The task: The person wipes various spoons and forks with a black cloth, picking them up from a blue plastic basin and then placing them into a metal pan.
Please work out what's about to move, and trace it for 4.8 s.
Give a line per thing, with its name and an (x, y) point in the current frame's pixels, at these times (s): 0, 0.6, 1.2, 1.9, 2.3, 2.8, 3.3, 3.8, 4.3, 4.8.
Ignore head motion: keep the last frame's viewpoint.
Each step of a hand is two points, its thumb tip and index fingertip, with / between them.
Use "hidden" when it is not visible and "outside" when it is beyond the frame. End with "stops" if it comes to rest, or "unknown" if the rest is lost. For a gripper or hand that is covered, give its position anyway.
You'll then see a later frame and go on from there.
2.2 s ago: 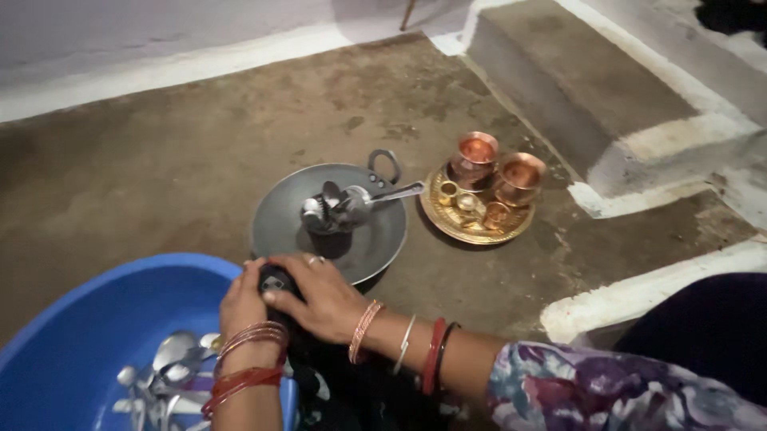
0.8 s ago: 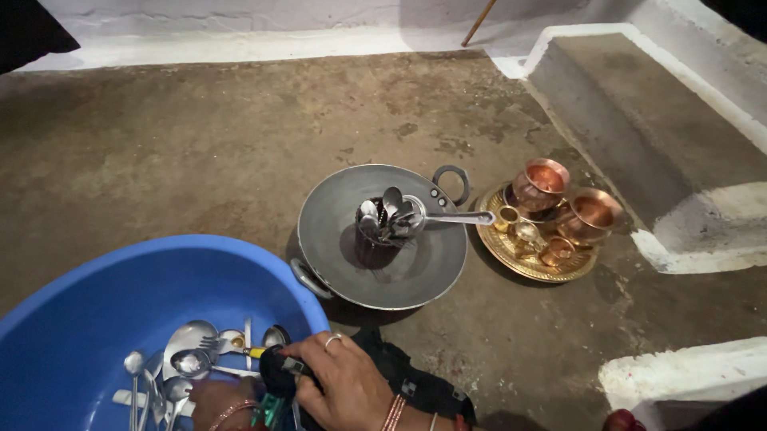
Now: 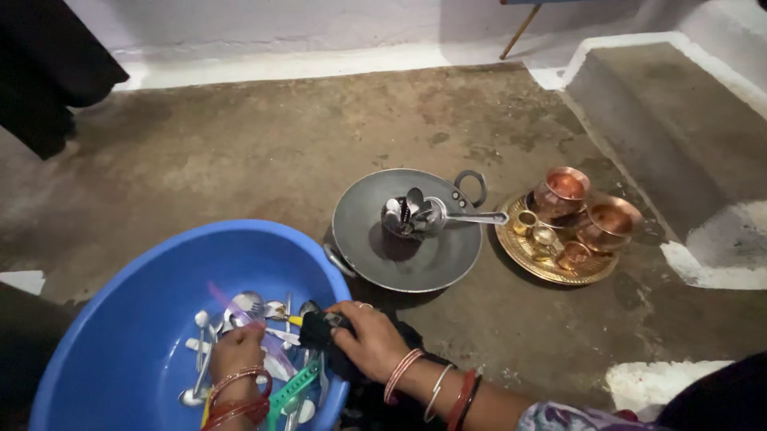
black patterned cloth: (342, 350) (398, 340) (406, 331) (346, 373) (382, 388) (384, 371) (393, 376) (412, 385) (427, 373) (433, 365)
large steel spoon: hidden hidden hidden (277, 312) (331, 319) (353, 315) (359, 280) (370, 317) (397, 306) (396, 284)
left hand: (262, 327)/(256, 334) (294, 338)/(268, 350) (292, 340)/(279, 346) (279, 340)/(274, 332) (322, 348)/(323, 334) (305, 381)/(299, 379) (347, 302)/(346, 316) (370, 316)/(378, 336) (401, 321)/(390, 323) (398, 311)/(394, 313)
right hand: (336, 332)/(329, 312) (333, 338)/(327, 319) (337, 329)/(330, 306) (340, 330)/(337, 311) (343, 300)/(341, 290) (363, 281)/(363, 282) (368, 273)/(376, 269) (358, 290)/(365, 220) (403, 248)/(412, 252) (399, 252)/(396, 229)

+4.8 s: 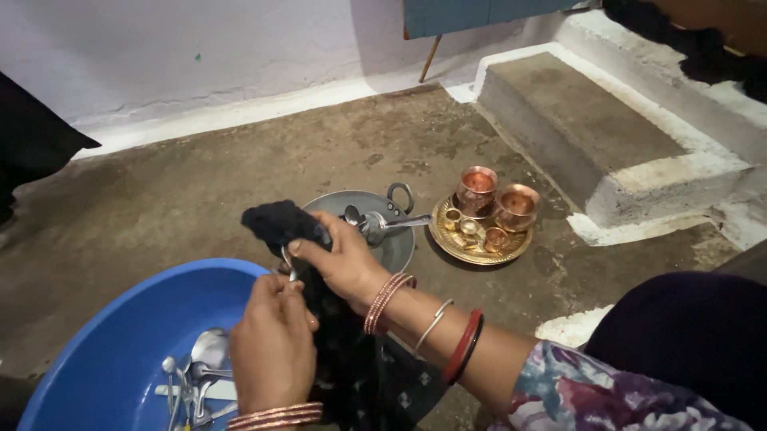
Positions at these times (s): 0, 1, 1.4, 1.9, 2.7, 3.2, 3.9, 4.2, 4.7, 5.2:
black patterned cloth: (336, 326) (352, 332) (335, 342) (348, 327) (340, 331) (328, 364) (343, 346) (328, 367) (316, 397) (317, 356)
large steel spoon: (291, 269) (308, 275) (309, 270) (309, 265) (294, 248) (305, 313) (295, 261) (272, 269) (230, 253) (247, 231)
left hand: (293, 287)/(296, 291) (313, 288)/(308, 296) (290, 276)/(296, 291) (313, 278)/(313, 297) (307, 262)/(304, 284) (258, 242)/(258, 265) (261, 221)/(265, 235) (243, 218)/(245, 233) (203, 226)/(209, 239) (229, 217)/(228, 228)
right hand: (292, 246)/(291, 230) (312, 226)/(315, 226) (285, 237)/(271, 262) (314, 219)/(319, 223) (299, 236)/(300, 254) (273, 258)/(285, 285) (280, 219)/(279, 241) (267, 249)/(260, 255) (253, 306)/(281, 307) (279, 260)/(262, 278)

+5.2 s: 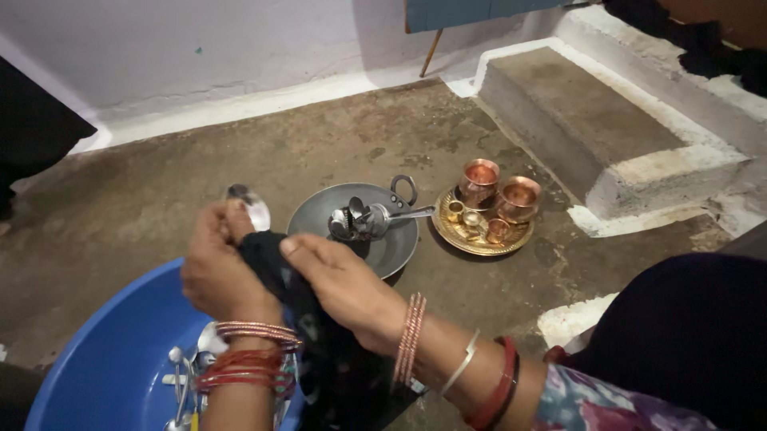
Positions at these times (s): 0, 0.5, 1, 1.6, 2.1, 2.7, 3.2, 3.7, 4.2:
black patterned cloth: (326, 341) (330, 343) (330, 349) (344, 350) (319, 379) (342, 356) (342, 366) (347, 360) (333, 378)
large steel spoon: (254, 218) (262, 215) (239, 219) (279, 253) (224, 261) (273, 257) (259, 256) (290, 262) (246, 262)
left hand: (236, 204)/(235, 215) (250, 198)/(248, 212) (230, 204)/(226, 211) (257, 210)/(257, 216) (203, 215)/(207, 219) (255, 213)/(250, 214) (243, 211)/(236, 209) (277, 213)/(268, 215) (229, 219)/(228, 221)
right hand: (287, 246)/(270, 265) (283, 238)/(277, 264) (268, 248)/(273, 264) (276, 234)/(288, 265) (263, 319)/(268, 333) (274, 245)/(256, 263) (285, 294)/(286, 306) (281, 247)/(272, 269) (281, 322)/(293, 315)

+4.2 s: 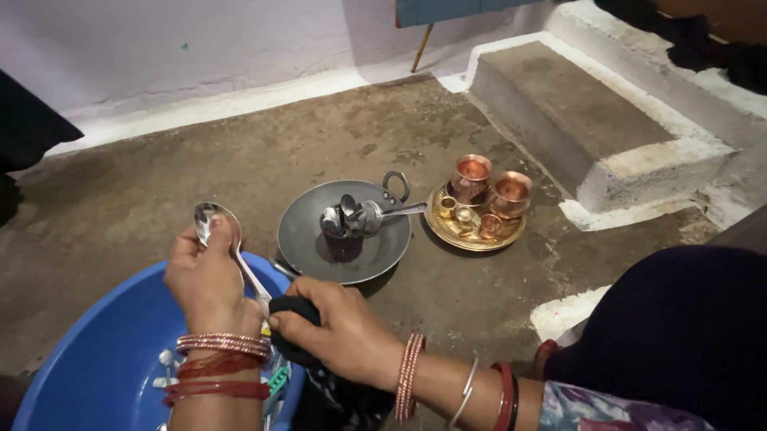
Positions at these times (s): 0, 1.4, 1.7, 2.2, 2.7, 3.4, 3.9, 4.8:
black patterned cloth: (330, 377) (380, 353) (353, 332) (376, 356) (381, 328) (381, 328) (381, 328) (313, 351)
large steel spoon: (240, 261) (364, 281) (345, 243) (355, 265) (387, 187) (350, 201) (344, 208) hidden
left hand: (221, 217)/(220, 219) (366, 293)/(370, 320) (343, 255)/(350, 273) (353, 283)/(355, 300) (351, 234)/(342, 229) (362, 259)/(352, 226) (354, 241)/(337, 224) (232, 380)/(232, 386)
right hand: (277, 322)/(289, 314) (372, 240)/(371, 247) (369, 244)/(361, 250) (354, 266)/(354, 258) (404, 176)/(411, 167) (359, 200)/(354, 186) (338, 220)/(345, 196) (273, 326)/(284, 303)

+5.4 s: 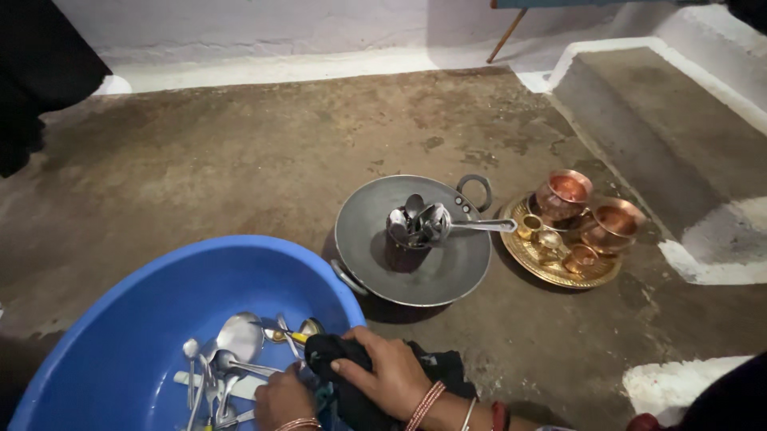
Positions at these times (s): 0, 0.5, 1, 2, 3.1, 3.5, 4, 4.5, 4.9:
black patterned cloth: (360, 383) (359, 400) (363, 367) (436, 338) (455, 412) (439, 402) (428, 405) (443, 402) (440, 403)
small steel spoon: hidden hidden (299, 339) (428, 321) (447, 323) (445, 327) (442, 333) (442, 346) (430, 341)
left hand: (300, 380)/(298, 366) (324, 375)/(312, 377) (286, 344)/(288, 343) (442, 332)/(426, 330) (458, 347)/(449, 370) (445, 340)/(439, 351) (452, 357)/(438, 356) (456, 371)/(429, 361) (437, 355)/(422, 376)
right hand: (337, 366)/(347, 340) (339, 376)/(347, 348) (368, 314)/(366, 303) (442, 244)/(436, 243) (461, 277)/(473, 227) (432, 312)/(415, 264) (431, 277)/(429, 302) (432, 301)/(423, 298) (432, 320)/(414, 293)

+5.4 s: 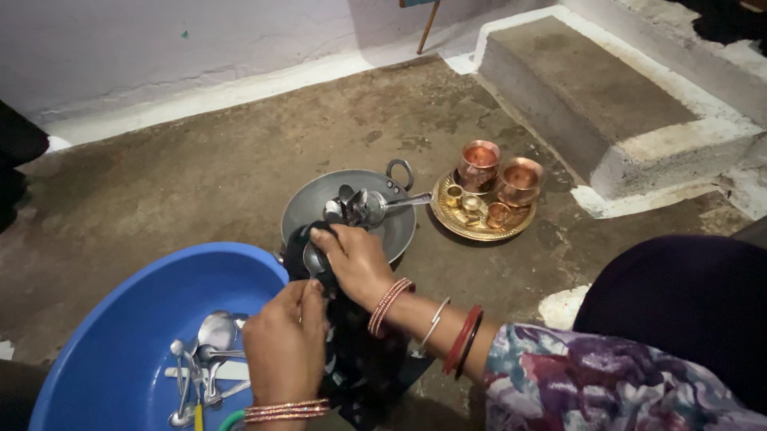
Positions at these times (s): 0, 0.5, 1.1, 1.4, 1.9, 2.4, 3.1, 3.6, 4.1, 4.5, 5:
black patterned cloth: (350, 335) (339, 338) (340, 352) (350, 348) (357, 346) (342, 353) (330, 355) (340, 361) (330, 367) (339, 342) (362, 358)
small steel spoon: (313, 269) (303, 262) (284, 259) (313, 256) (301, 251) (268, 252) (268, 290) (265, 272) (226, 288) (293, 298) (302, 285)
left hand: (316, 283)/(316, 292) (298, 276)/(302, 288) (286, 274)/(290, 291) (315, 284)/(321, 289) (322, 288)/(327, 308) (245, 264)/(254, 271) (253, 266)/(261, 278) (272, 267)/(272, 277) (207, 266)/(211, 264) (271, 262)/(290, 291) (305, 272)/(281, 281)
right hand: (316, 229)/(328, 244) (322, 235)/(303, 250) (295, 260)/(289, 284) (317, 243)/(314, 267) (299, 270)/(306, 286) (290, 262)/(307, 281) (295, 250)/(282, 285) (289, 279)/(308, 298) (273, 306)/(285, 316) (317, 248)/(303, 265) (313, 292)/(317, 279)

